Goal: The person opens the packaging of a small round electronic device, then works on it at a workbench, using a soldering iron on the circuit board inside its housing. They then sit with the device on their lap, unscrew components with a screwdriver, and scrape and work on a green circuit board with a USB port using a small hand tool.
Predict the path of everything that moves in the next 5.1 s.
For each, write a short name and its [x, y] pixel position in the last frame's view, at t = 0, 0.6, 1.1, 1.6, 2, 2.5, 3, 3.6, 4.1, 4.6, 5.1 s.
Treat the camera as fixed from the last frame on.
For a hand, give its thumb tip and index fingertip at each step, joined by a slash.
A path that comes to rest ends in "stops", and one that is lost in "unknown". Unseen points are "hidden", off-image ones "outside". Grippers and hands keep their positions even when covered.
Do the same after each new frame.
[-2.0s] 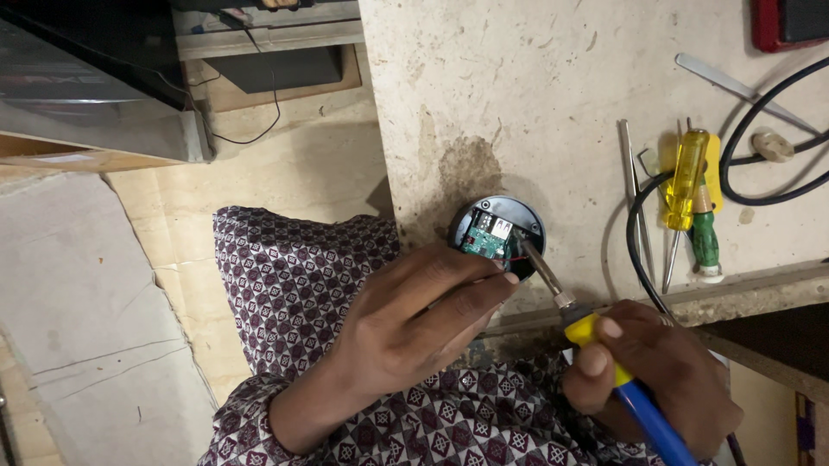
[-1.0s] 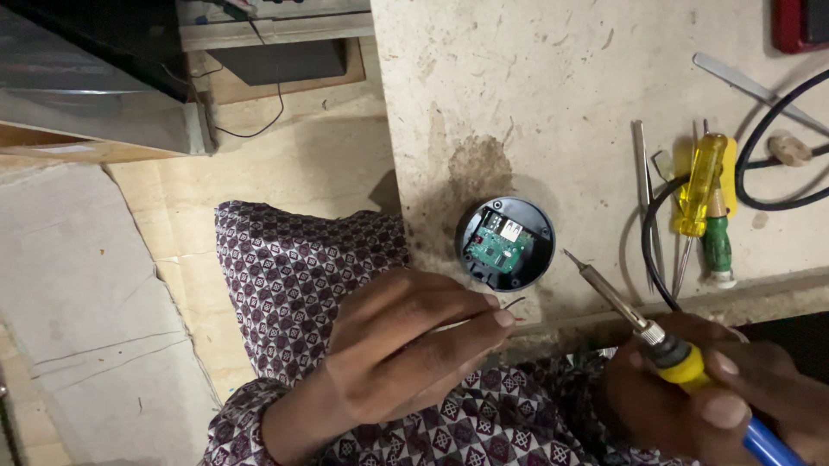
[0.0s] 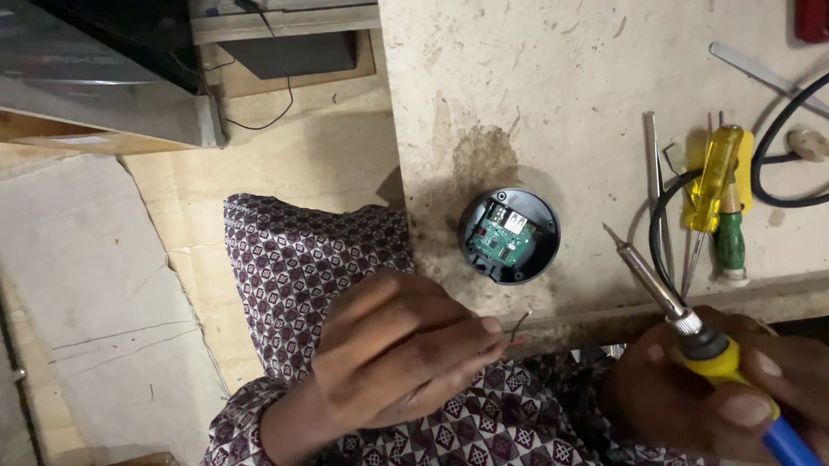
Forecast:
round black housing with green circuit board: [509, 237] [509, 237] [509, 237] [510, 246] [511, 271] [498, 260] [498, 277] [504, 271] [511, 272] stops
blue and yellow soldering iron: [705, 347] [754, 328] [747, 331] [752, 327] [770, 332] [760, 332] [695, 361] [625, 361] [611, 365] [614, 370] [610, 364]
small connector with red and black wires: [516, 333] [520, 113] [476, 129] stops
left hand: [498, 347]/[488, 334] [528, 127]/[522, 102] [498, 286]/[517, 205] [530, 299]/[501, 189] [524, 323]/[494, 220] [561, 312]/[473, 194] [459, 317]/[507, 222] [500, 327]/[480, 228] [511, 336]/[486, 227] stops
right hand: [716, 356]/[704, 416] [752, 341]/[809, 380] [735, 359]/[777, 361] [751, 357]/[783, 349] [717, 336]/[813, 393] [692, 342]/[785, 391] [737, 358]/[646, 347] [645, 356]/[640, 405] [631, 357]/[645, 406] [639, 374]/[658, 419] [648, 369]/[639, 384]

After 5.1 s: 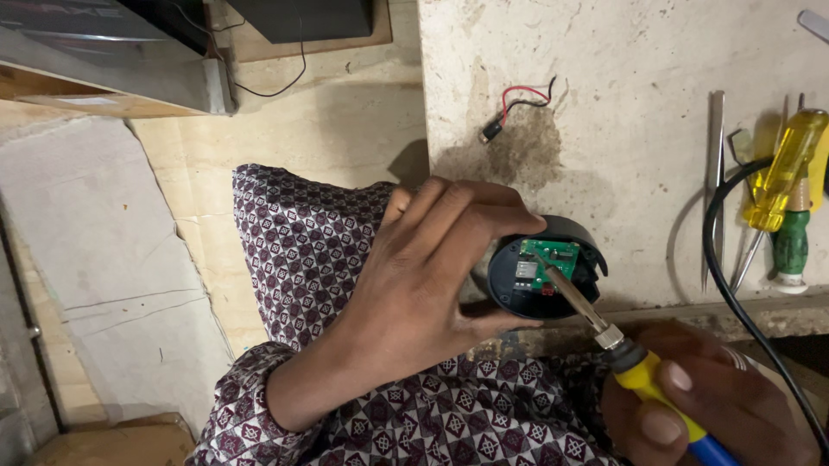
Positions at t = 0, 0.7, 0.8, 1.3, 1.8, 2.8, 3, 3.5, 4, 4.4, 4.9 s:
right hand: [672, 369]/[660, 383] [671, 354]/[655, 379] [674, 357]/[664, 388] [674, 359]/[663, 393] [682, 373]/[670, 391] [678, 365]/[657, 380] [670, 361]/[654, 385] [674, 388]/[666, 367] [675, 366]/[657, 389] [672, 364]/[650, 363] [660, 377]/[657, 362]

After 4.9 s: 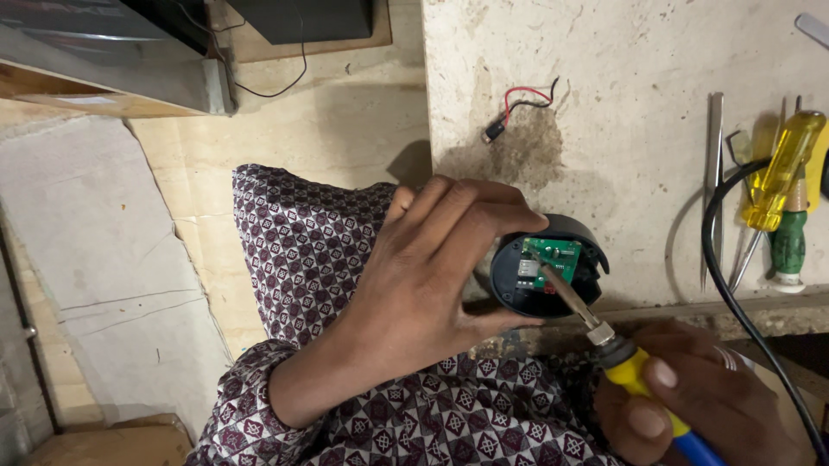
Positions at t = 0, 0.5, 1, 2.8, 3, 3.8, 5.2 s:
round black housing with green circuit board: [548, 265] [547, 266] [545, 266] [378, 377] [395, 367] [482, 362] [350, 378]
flat yellow-handled blade tool: [816, 175] [816, 175] [816, 175] [816, 175] [816, 175] [816, 175] [583, 373]
left hand: [538, 332]/[531, 219] [536, 331]/[528, 218] [535, 329]/[522, 217] [393, 457]/[359, 305] [406, 445]/[363, 291] [497, 458]/[481, 299] [419, 414]/[416, 366]
right hand: [659, 376]/[656, 361] [663, 371]/[661, 361] [642, 386]/[642, 359] unknown

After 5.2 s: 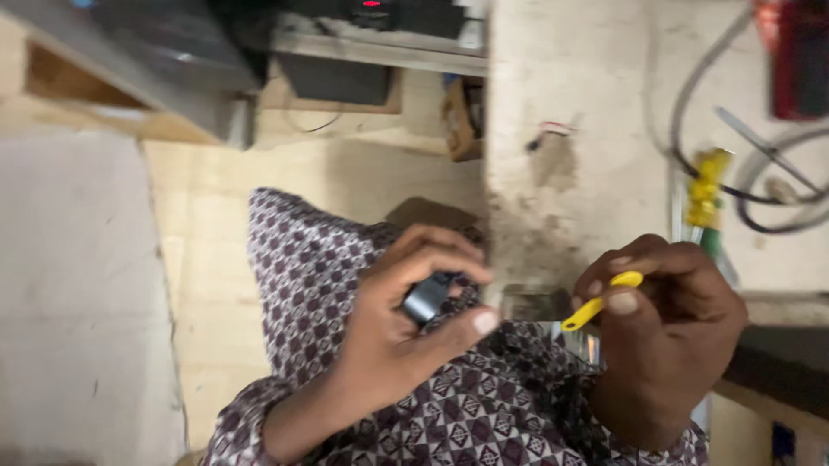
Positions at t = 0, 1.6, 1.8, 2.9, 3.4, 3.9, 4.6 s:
round black housing with green circuit board: [430, 296] [275, 357] [287, 354] [336, 294] [358, 301] [240, 349] [175, 419]
green-handled screwdriver: [711, 241] [711, 241] [711, 241] [711, 241] hidden hidden [313, 289]
flat yellow-handled blade tool: [602, 302] hidden hidden [591, 230] [590, 240] hidden hidden
left hand: [488, 320]/[482, 291] [283, 342]/[303, 324] [242, 327]/[292, 303] [266, 265]/[361, 211] [278, 259]/[370, 236] [181, 319]/[261, 313] [132, 410]/[202, 365]
right hand: [614, 287]/[620, 280] [393, 256]/[385, 257] unknown

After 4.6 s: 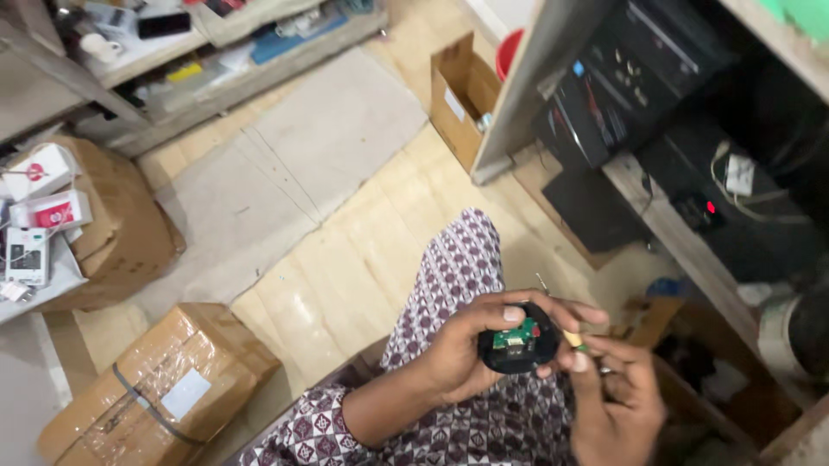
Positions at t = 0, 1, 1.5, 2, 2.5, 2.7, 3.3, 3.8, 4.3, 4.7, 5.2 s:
round black housing with green circuit board: [518, 339] [411, 251] [419, 275] [465, 300] [472, 301] [453, 290] [456, 293] [460, 292] [465, 293] [455, 307] [450, 324]
green-handled screwdriver: [578, 344] [495, 251] [509, 259] [533, 285] [620, 311] [583, 358] [527, 336] [539, 332] [531, 332] [486, 314] [476, 323]
left hand: [515, 310]/[566, 330] [391, 223]/[441, 218] [397, 243]/[457, 240] [446, 270]/[501, 269] [458, 272]/[506, 270] [437, 264]/[486, 260] [445, 266]/[487, 269] [448, 258]/[490, 268] [460, 270]/[496, 272] [453, 283]/[477, 292] [447, 299]/[467, 309]
right hand: [585, 357]/[592, 343] [508, 274]/[518, 266] [537, 291]/[552, 277] [559, 313]/[571, 303] [613, 319]/[621, 303] [589, 360]/[600, 342] [531, 335]/[542, 322] [543, 335]/[554, 322] [536, 336]/[546, 320] [484, 316]/[496, 312] [474, 330]/[482, 322]

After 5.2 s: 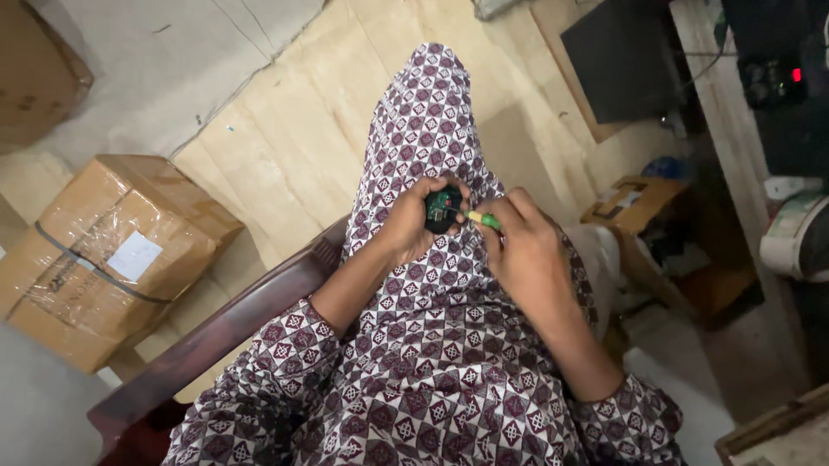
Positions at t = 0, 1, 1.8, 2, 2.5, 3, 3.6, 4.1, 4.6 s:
green-handled screwdriver: [482, 219] [499, 219] [515, 230] [498, 231] [487, 228] [485, 227] [470, 223] [481, 225] [506, 231]
left hand: [440, 178]/[464, 192] [448, 177]/[468, 188] [441, 171]/[467, 189] [444, 171]/[468, 186] [443, 175]/[464, 185] [452, 172]/[475, 183] [449, 166]/[475, 176] [455, 166]/[483, 184] [454, 151]/[485, 165]
right hand: [475, 225]/[487, 215] [497, 222]/[503, 206] [509, 234]/[511, 221] [494, 236]/[498, 222] [482, 232]/[487, 218] [478, 231]/[486, 219] [475, 228]/[488, 227] [489, 223]/[489, 206] [504, 226]/[507, 196]

